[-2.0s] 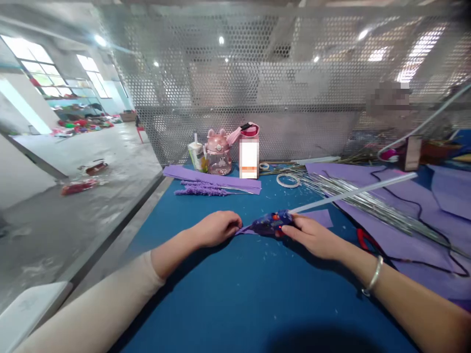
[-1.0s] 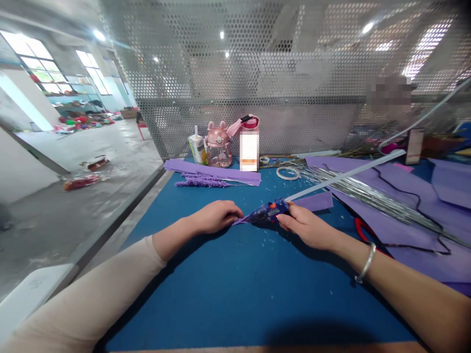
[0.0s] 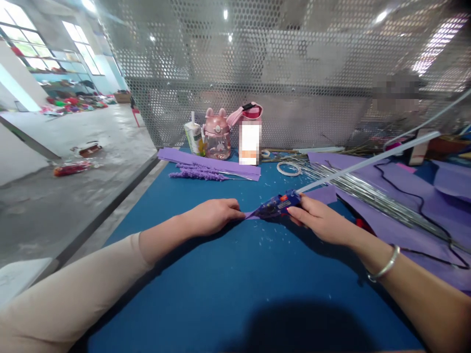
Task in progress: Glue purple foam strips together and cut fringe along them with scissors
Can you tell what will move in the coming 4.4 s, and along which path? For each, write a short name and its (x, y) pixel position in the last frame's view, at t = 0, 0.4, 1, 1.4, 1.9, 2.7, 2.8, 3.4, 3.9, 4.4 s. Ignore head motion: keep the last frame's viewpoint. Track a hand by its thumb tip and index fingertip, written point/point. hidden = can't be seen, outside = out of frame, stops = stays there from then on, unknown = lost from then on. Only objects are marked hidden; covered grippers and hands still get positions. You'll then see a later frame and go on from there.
blue hot glue gun: (278, 206) (280, 207) (284, 210) (284, 212) (286, 211) (293, 208) (293, 207) (292, 207) (302, 204) (296, 204)
long purple foam strip: (252, 216) (253, 215) (254, 214) (255, 214) (256, 214) (262, 213) (262, 213) (263, 213) (269, 213) (256, 212)
left hand: (237, 218)/(249, 219) (241, 217)/(243, 222) (235, 217)/(252, 218) (238, 217)/(251, 221) (237, 216)/(251, 218) (240, 216)/(259, 218) (242, 216)/(259, 218) (249, 215)/(260, 216) (249, 215)/(266, 217) (239, 217)/(238, 214)
right hand: (288, 208)/(297, 222) (289, 208)/(290, 222) (292, 216)/(289, 228) (292, 216)/(296, 228) (295, 215)/(299, 226) (302, 211)/(311, 224) (301, 211)/(310, 224) (301, 211)/(309, 227) (310, 207)/(320, 221) (305, 208)/(302, 221)

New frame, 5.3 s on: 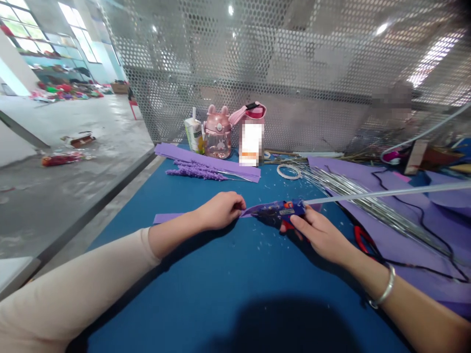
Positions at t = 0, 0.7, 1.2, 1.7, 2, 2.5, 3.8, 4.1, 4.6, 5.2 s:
blue hot glue gun: (283, 211) (280, 210) (288, 209) (295, 206) (296, 206) (294, 208) (302, 202) stops
long purple foam strip: (244, 213) (244, 214) (247, 213) (251, 212) (252, 211) (243, 214) (234, 215) (234, 215) (233, 216) (226, 228)
left hand: (241, 211)/(245, 213) (240, 211)/(245, 215) (241, 211)/(246, 215) (245, 212)/(252, 216) (243, 214)/(253, 217) (249, 212)/(255, 216) (259, 211)/(263, 211) (258, 212)/(267, 211) (258, 210)/(264, 209) (259, 214)/(253, 207)
right hand: (292, 216)/(286, 227) (288, 214)/(293, 227) (296, 214)/(301, 226) (302, 210)/(306, 220) (302, 210)/(306, 220) (302, 210)/(299, 220) (309, 206)/(306, 208) (309, 206)/(306, 207) (310, 206)/(308, 217) (310, 204)/(306, 209)

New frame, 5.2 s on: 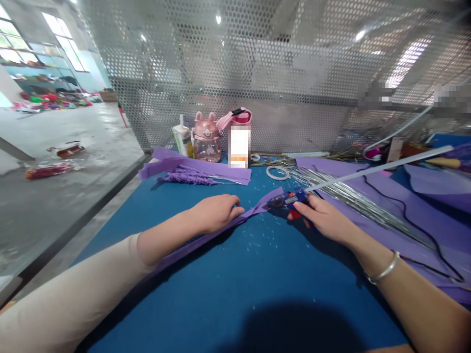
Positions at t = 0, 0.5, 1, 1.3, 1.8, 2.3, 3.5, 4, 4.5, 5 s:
blue hot glue gun: (289, 202) (287, 204) (274, 213) (268, 214) (269, 215) (270, 215) (311, 190) (308, 192) (302, 195) (282, 206)
long purple foam strip: (215, 232) (208, 238) (199, 239) (198, 241) (198, 242) (198, 243) (216, 234) (214, 228) (217, 229) (215, 217)
left hand: (246, 216)/(242, 209) (240, 232)/(243, 214) (235, 228)/(241, 205) (235, 229)/(243, 205) (235, 229)/(244, 206) (236, 230)/(244, 206) (237, 225)/(243, 226) (221, 236)/(224, 224) (230, 225)/(241, 221) (223, 221)/(229, 223)
right hand: (294, 203)/(292, 209) (293, 206)/(289, 213) (281, 220)/(275, 230) (273, 220)/(269, 231) (274, 221)/(279, 229) (274, 220)/(282, 229) (318, 186)/(308, 199) (316, 186)/(300, 199) (311, 190)/(294, 203) (290, 199)/(274, 214)

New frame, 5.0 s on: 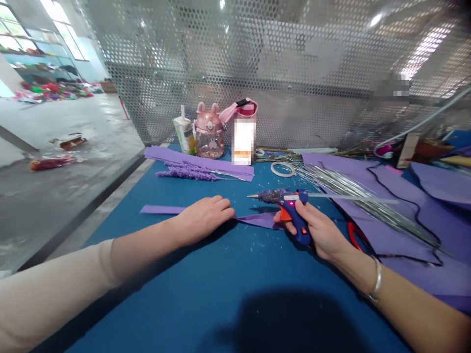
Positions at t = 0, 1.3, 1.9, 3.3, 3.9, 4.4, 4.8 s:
blue hot glue gun: (289, 206) (304, 195) (307, 196) (278, 210) (287, 204) (271, 221) (268, 221)
left hand: (226, 219)/(231, 221) (244, 231)/(248, 227) (235, 222)/(241, 220) (230, 221)/(248, 200) (233, 220)/(247, 203) (287, 260)/(288, 300) (280, 251)/(284, 277)
right hand: (298, 199)/(280, 214) (314, 189)/(295, 203) (318, 192)/(301, 206) (284, 214)/(287, 227) (295, 210)/(296, 220) (285, 233)/(274, 213) (283, 232)/(273, 223)

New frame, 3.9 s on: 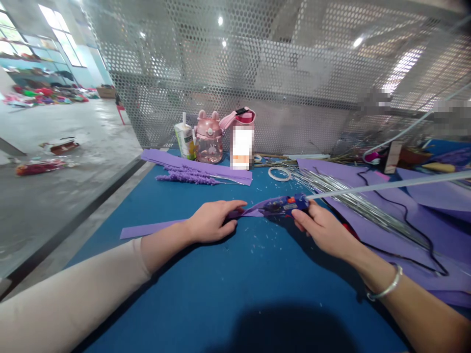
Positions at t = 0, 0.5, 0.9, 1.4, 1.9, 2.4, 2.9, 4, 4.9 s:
blue hot glue gun: (286, 206) (271, 223) (267, 223) (268, 223) (284, 207) (287, 208) (285, 209) (293, 205) (285, 208)
long purple foam strip: (212, 221) (212, 212) (212, 212) (212, 212) (208, 214) (211, 214) (211, 215) (210, 214) (200, 226)
left hand: (234, 222)/(248, 205) (289, 259)/(290, 299) (281, 251)/(285, 277) (293, 266)/(288, 287) (244, 208)/(250, 202) (243, 214)/(254, 198) (244, 213)/(253, 198) (253, 209)/(262, 201) (235, 220)/(238, 219)
right hand: (294, 211)/(294, 222) (285, 235)/(274, 216) (282, 234)/(272, 225) (282, 234)/(272, 225) (284, 213)/(282, 210) (286, 214)/(283, 216) (285, 214)/(285, 215) (293, 211)/(295, 212) (292, 212)/(287, 218)

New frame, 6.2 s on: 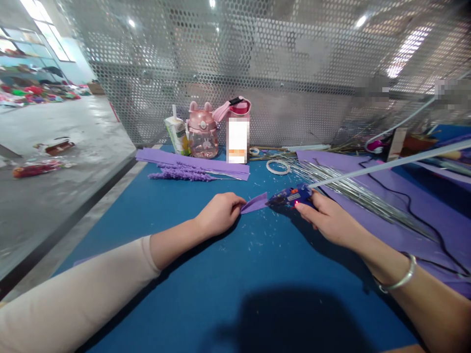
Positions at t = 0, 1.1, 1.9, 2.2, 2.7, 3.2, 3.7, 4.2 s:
blue hot glue gun: (291, 198) (295, 197) (288, 179) (305, 185) stops
long purple foam strip: (190, 230) (189, 230) (176, 228) (189, 230) (280, 270) (281, 274) (276, 277) (274, 275)
left hand: (241, 205)/(249, 206) (248, 211)/(256, 211) (237, 213)/(237, 209) (237, 195)/(233, 198) (260, 196)/(258, 199) (257, 191)/(252, 196) (254, 188)/(247, 193) (241, 172)/(238, 185)
right hand: (297, 203)/(294, 201) (300, 200)/(298, 207) (298, 184)/(286, 169) (297, 181)/(299, 166) (261, 225)/(254, 243) (260, 233)/(254, 248) (257, 235)/(253, 249) (256, 236)/(254, 251)

